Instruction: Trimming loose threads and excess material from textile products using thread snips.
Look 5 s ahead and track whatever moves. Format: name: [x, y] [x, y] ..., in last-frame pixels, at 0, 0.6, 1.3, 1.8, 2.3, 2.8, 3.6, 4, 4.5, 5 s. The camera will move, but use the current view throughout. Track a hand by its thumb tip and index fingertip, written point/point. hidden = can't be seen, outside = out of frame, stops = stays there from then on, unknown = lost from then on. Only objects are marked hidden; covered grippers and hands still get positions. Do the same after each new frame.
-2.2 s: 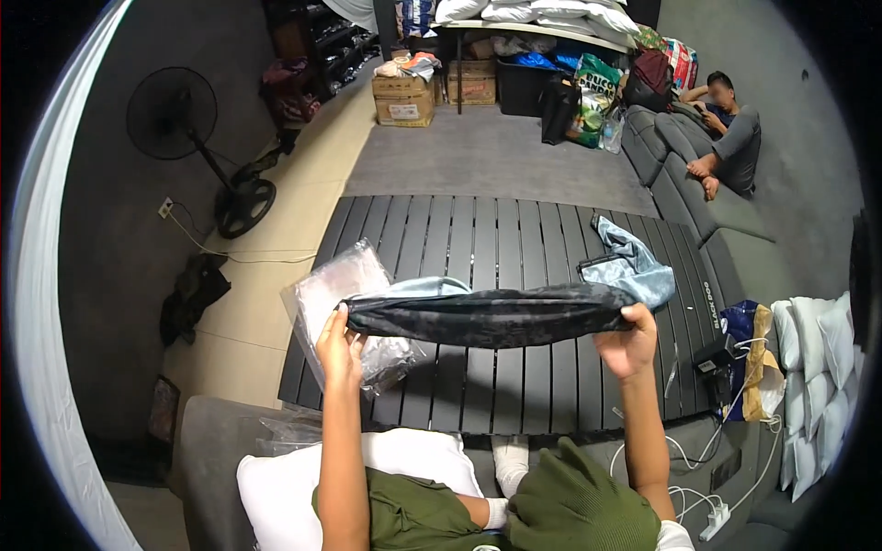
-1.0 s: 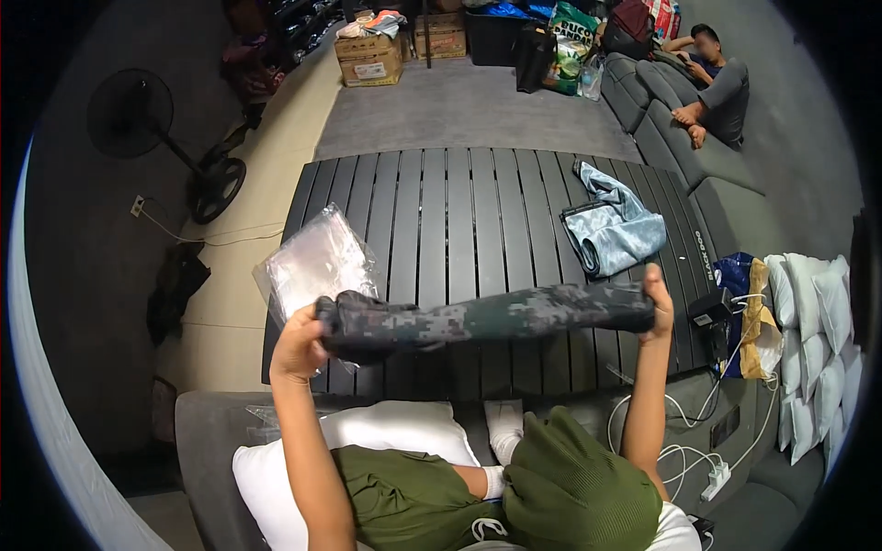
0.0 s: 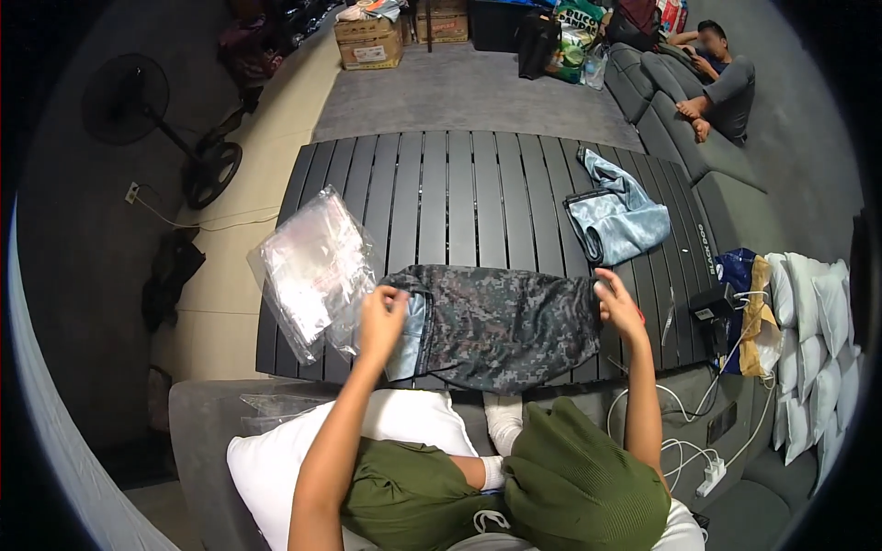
dark camouflage fabric sleeve: [499, 326] [487, 320] [475, 310] [469, 309] [469, 306] [456, 307] [459, 307] [465, 307] [483, 326] [496, 333]
red-handled thread snips: [639, 315] [624, 298] [613, 287] [628, 279] [406, 326] [377, 337] [362, 335] [377, 340] [392, 343] [406, 344]
left hand: [398, 301]/[388, 294] [365, 308]/[369, 300] [372, 292]/[391, 292] [415, 347]/[400, 295] [422, 353]/[396, 310] [420, 362]/[391, 314] [421, 368]/[394, 318] [427, 371]/[400, 321] [429, 374]/[402, 319] [427, 373]/[411, 322]
right hand: [592, 291]/[590, 274] [609, 298]/[603, 284] [618, 296]/[630, 284] [637, 273]/[637, 275] [460, 378]/[482, 353] [440, 385]/[463, 361] [453, 376]/[467, 339] [447, 379]/[471, 355] [445, 378]/[475, 363] [454, 377]/[479, 362]

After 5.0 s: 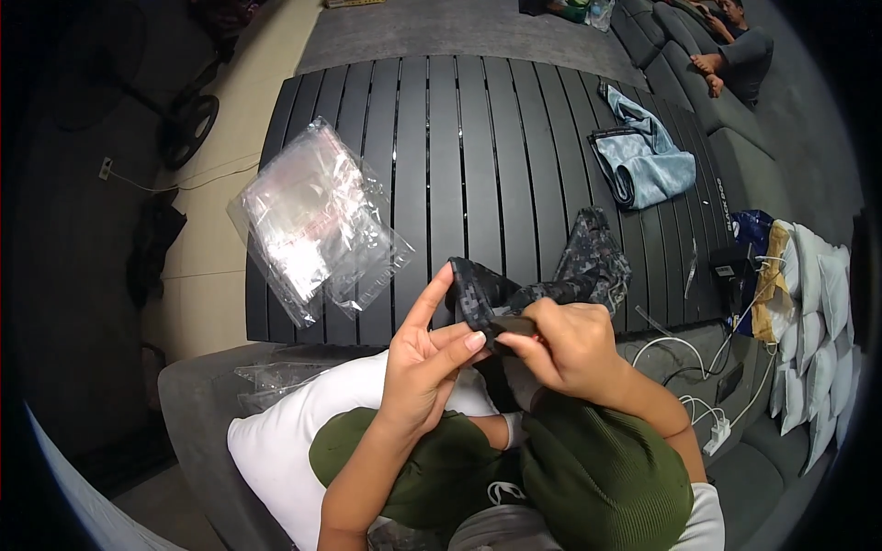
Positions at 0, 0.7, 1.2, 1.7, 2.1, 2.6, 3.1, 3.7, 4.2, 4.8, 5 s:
dark camouflage fabric sleeve: [554, 285] [580, 273] [581, 269] [580, 268] [541, 306] [565, 281] [560, 279] [563, 281] [565, 282] [549, 292] [564, 277]
red-handled thread snips: [521, 328] [542, 339] [558, 323] [573, 306] [558, 321] [540, 340] [524, 327] [517, 321] [516, 323] [598, 284] [535, 328]
left hand: [475, 338]/[444, 271] [482, 342]/[448, 276] [467, 340]/[449, 285] [487, 352]/[486, 308] [488, 354]/[486, 310] [482, 345]/[468, 292] [487, 337]/[469, 294] [489, 340]/[474, 302] [488, 342]/[473, 305] [485, 340]/[462, 290] [489, 345]/[465, 289]
right hand: [506, 341]/[535, 322] [504, 342]/[512, 312] [516, 329]/[516, 314] [534, 313]/[531, 320] [554, 281]/[574, 270] [517, 367]/[544, 326] [502, 345]/[534, 323] [501, 344]/[536, 332] [503, 343]/[541, 337] [569, 307]/[584, 297] [518, 343]/[549, 317]

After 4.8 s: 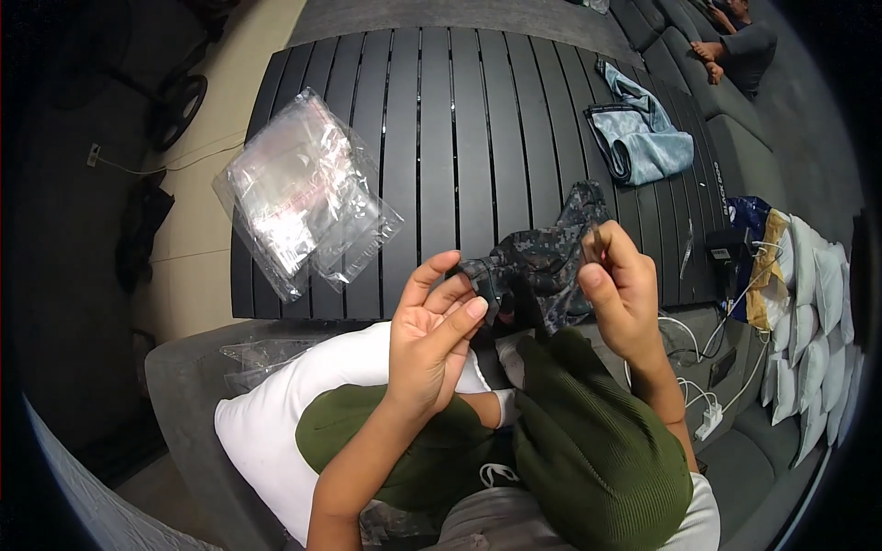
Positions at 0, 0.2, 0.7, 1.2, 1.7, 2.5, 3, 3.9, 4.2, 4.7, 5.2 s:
dark camouflage fabric sleeve: [544, 259] [560, 243] [560, 243] [561, 242] [543, 265] [491, 289] [463, 300] [401, 310] [394, 300] stops
red-handled thread snips: [597, 251] [529, 297] [522, 293] [524, 291] [582, 241] [603, 226] [577, 204] [553, 223] [540, 275] [530, 287] [582, 254]
left hand: [476, 310]/[450, 256] [480, 315]/[454, 255] [481, 318]/[453, 255] [484, 320]/[461, 254] [482, 325]/[469, 260] [357, 253]/[347, 225] [320, 249]/[308, 236] [488, 277]/[488, 300] [471, 272]/[489, 289] [469, 276]/[476, 290] [479, 287]/[478, 298]
right hand: [565, 274]/[581, 265] [511, 313]/[544, 286] [503, 314]/[553, 297] [512, 310]/[560, 294] [571, 260]/[586, 256] [594, 234]/[609, 232] [571, 205]/[580, 207] [537, 260]/[524, 252] [513, 289]/[525, 257] [533, 284]/[537, 274] [552, 267]/[564, 287]

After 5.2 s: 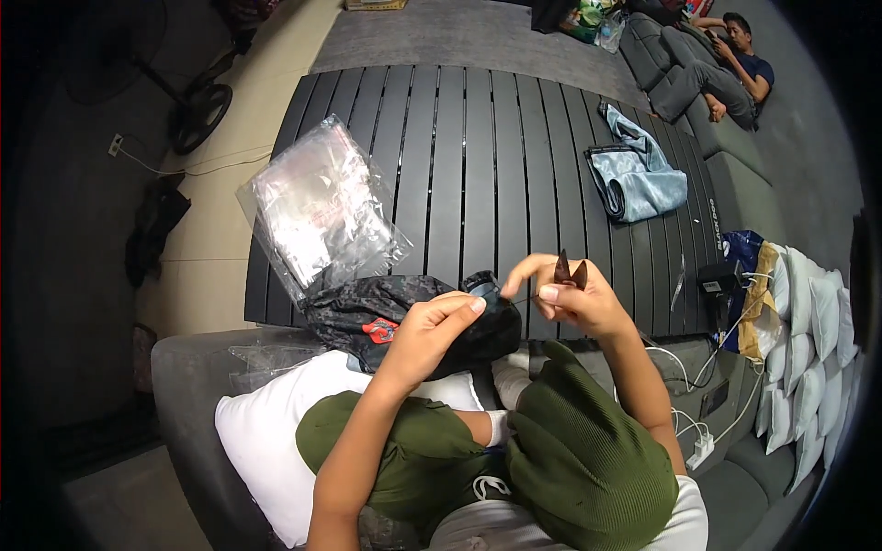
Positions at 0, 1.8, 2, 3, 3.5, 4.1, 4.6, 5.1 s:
red-handled thread snips: [569, 278] [574, 272] [567, 259] [527, 353] [523, 351] [521, 350] [595, 306] [532, 296]
left hand: [479, 304]/[478, 316] [497, 346]/[500, 332] [494, 342]/[498, 336] [503, 372]/[520, 315] [505, 369]/[521, 314] [500, 365]/[515, 310] [488, 351]/[456, 242] [483, 344]/[463, 249]
right hand: [542, 288]/[553, 307] [545, 283]/[554, 317] [544, 263]/[554, 299] [522, 373]/[556, 357] [515, 373]/[543, 352] [516, 378]/[547, 348] [571, 349]/[594, 322] [518, 334]/[502, 309]

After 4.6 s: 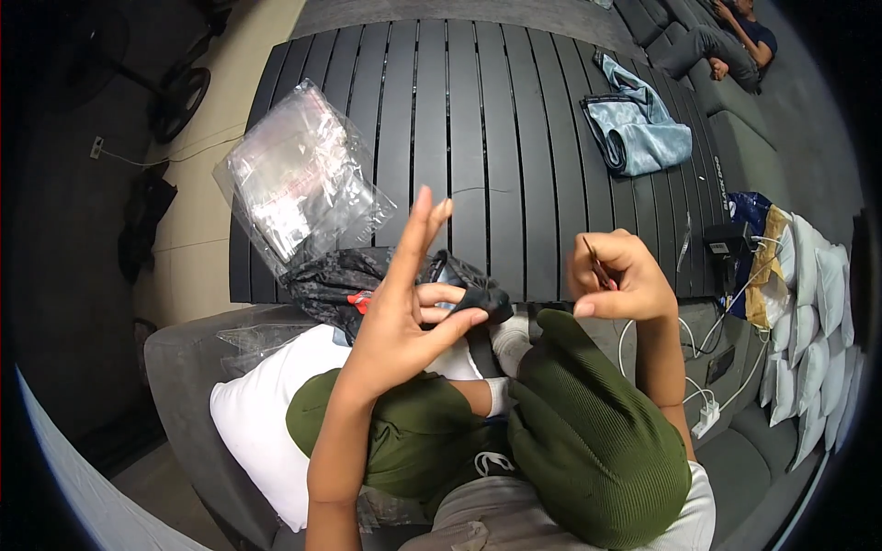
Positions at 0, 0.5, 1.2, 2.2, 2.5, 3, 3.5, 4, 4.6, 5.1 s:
red-handled thread snips: [599, 269] [526, 257] [562, 229] [522, 298] [521, 299] [522, 300] [521, 298] [538, 282] [514, 290] [552, 260]
left hand: [477, 321]/[433, 198] [470, 315]/[442, 206] [477, 303]/[485, 304] [472, 298]/[491, 298] [472, 301]/[488, 301] [474, 309]/[487, 299] [475, 307]/[487, 299] [465, 295]/[480, 287] [468, 298]/[481, 287] [460, 288]/[469, 269]
right hand: [572, 319]/[599, 287] [511, 301]/[493, 272] [549, 244]/[521, 228] [513, 318]/[534, 281] [515, 318]/[532, 289] [518, 319]/[538, 293] [523, 314]/[542, 292] [529, 300]/[545, 271] [511, 308]/[534, 287] [530, 280]/[554, 269]

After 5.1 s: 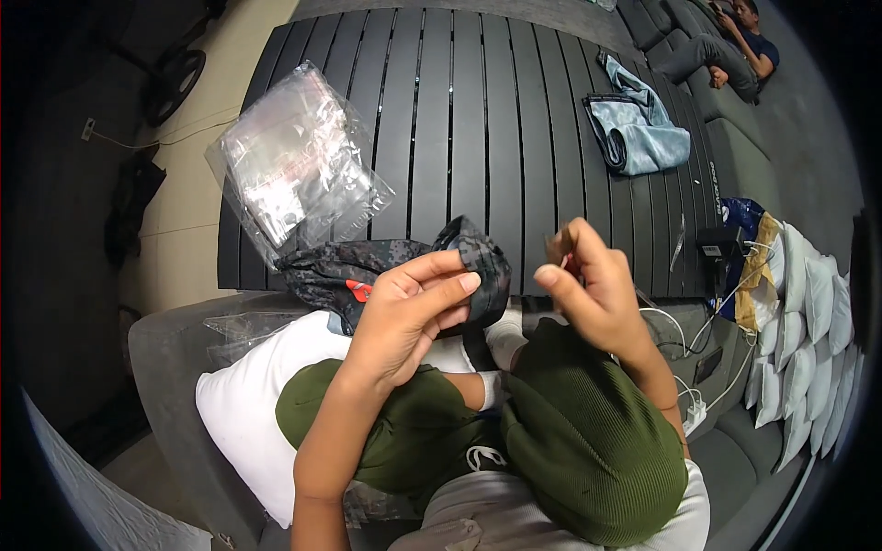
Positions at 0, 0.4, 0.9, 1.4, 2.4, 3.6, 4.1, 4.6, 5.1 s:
red-handled thread snips: [562, 252] [520, 276] [519, 278] [540, 265] [559, 252] [522, 278] stops
left hand: [468, 277]/[476, 258] [470, 270]/[471, 245] [477, 276]/[476, 242] [465, 267]/[463, 240] [453, 261]/[462, 233] [469, 285]/[470, 237] [468, 286]/[474, 242] [468, 281]/[467, 236] [476, 297]/[476, 240]
right hand: [540, 271]/[563, 262] [504, 295]/[530, 273] [500, 296]/[535, 284] [530, 280]/[547, 272] [535, 277]/[550, 237] [505, 297]/[555, 283] [512, 292]/[557, 278] [518, 295]/[562, 274] [514, 299]/[556, 278]

